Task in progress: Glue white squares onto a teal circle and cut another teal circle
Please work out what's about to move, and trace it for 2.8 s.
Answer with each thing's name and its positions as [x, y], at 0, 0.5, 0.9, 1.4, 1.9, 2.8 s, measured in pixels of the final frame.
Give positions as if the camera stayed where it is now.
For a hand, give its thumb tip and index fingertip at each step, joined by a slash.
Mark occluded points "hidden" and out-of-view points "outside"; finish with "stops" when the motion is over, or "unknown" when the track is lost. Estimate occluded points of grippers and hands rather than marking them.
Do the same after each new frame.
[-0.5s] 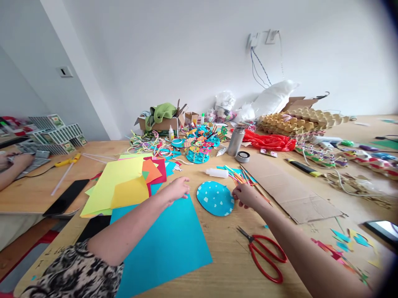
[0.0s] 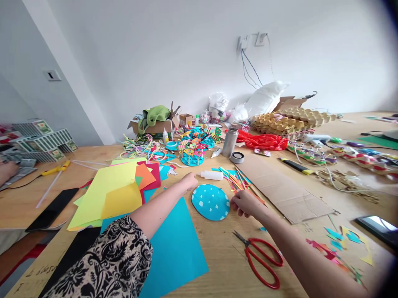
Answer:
teal and cardboard circle with white squares: [210, 202] [211, 202] [210, 199] [204, 195] [188, 197] [163, 217]
left hand: [200, 179]/[198, 178] [202, 178]/[200, 179] [198, 176]/[196, 178] [192, 175]/[191, 176] [179, 173]/[179, 176] [152, 201]/[150, 194]
right hand: [232, 202]/[232, 206] [230, 201]/[230, 204] [230, 200]/[226, 196] [226, 195]/[222, 190] [215, 194]/[213, 186] [190, 238]/[185, 232]

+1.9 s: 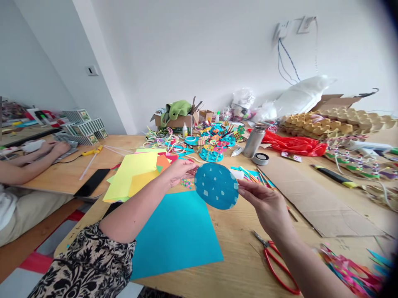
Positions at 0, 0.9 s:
teal and cardboard circle with white squares: [216, 185] [190, 200]
left hand: [202, 165]/[201, 168] [175, 187]/[173, 181]
right hand: [238, 189]/[235, 182] [210, 226]/[206, 219]

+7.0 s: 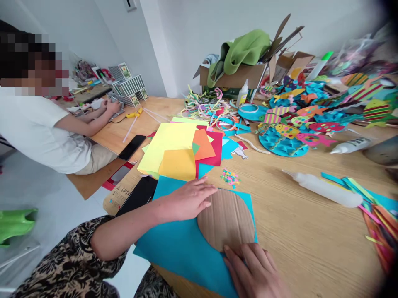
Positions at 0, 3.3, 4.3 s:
left hand: [213, 203]/[222, 193] [252, 222]/[259, 188] [250, 257]/[254, 216]
right hand: [235, 261]/[224, 251] [225, 182]/[231, 166] [217, 194]/[220, 172]

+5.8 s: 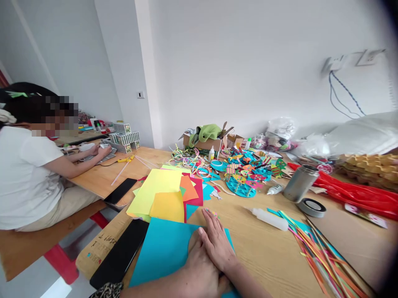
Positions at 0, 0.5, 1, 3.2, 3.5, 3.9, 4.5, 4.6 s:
left hand: [233, 281]/[234, 242] [235, 282]/[234, 241] [225, 275]/[233, 245] unknown
right hand: [200, 228]/[201, 210] [199, 228]/[201, 211] [198, 231]/[202, 211] [207, 229]/[207, 211] [207, 228]/[207, 212] [208, 228]/[206, 213] [220, 223]/[216, 211] [220, 223]/[216, 211]

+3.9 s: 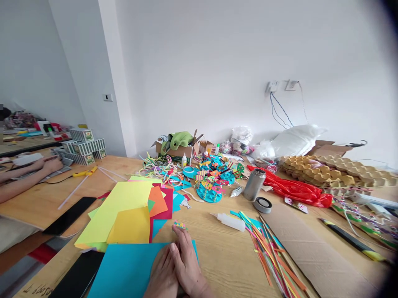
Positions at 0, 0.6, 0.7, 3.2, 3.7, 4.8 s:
red-handled scissors: hidden hidden hidden hidden [234, 271] [212, 266]
left hand: [178, 273]/[187, 251] [184, 268]/[193, 247] [185, 268]/[195, 249] [179, 290]/[189, 261] [160, 291]/[175, 283] outside/[167, 283]
right hand: [171, 245]/[171, 228] [183, 238]/[180, 225] [183, 238]/[180, 225] unknown

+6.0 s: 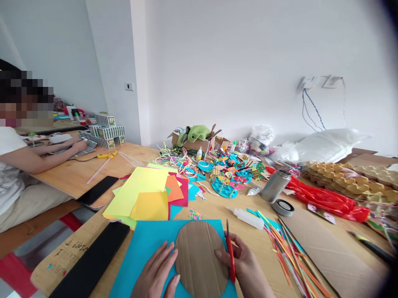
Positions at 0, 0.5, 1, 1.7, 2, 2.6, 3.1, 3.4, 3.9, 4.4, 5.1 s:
large teal paper sheet: [172, 267] [212, 253] [191, 219] [193, 206] [191, 209] [173, 201] [166, 199] [165, 199] [170, 203] [174, 206] [175, 207]
teal and cardboard circle with white squares: [201, 259] [231, 233] [221, 208] [212, 202] [210, 203] [186, 192] [182, 190] [183, 190] [189, 195] [193, 198] [194, 199]
red-handled scissors: [231, 252] [282, 236] [256, 215] [240, 223] [237, 224] [227, 227] [221, 231] [212, 233] [214, 233] [217, 231] [218, 232]
left hand: [175, 275]/[180, 251] [131, 220]/[136, 210] unknown
right hand: [217, 249]/[220, 235] [261, 227]/[257, 207] [243, 208]/[247, 201] [229, 213]/[236, 205] [226, 213]/[232, 206] [219, 215]/[227, 211] [207, 219]/[217, 230] [203, 222]/[206, 232] [208, 219]/[207, 236] [209, 218]/[209, 234] [212, 217]/[210, 234]

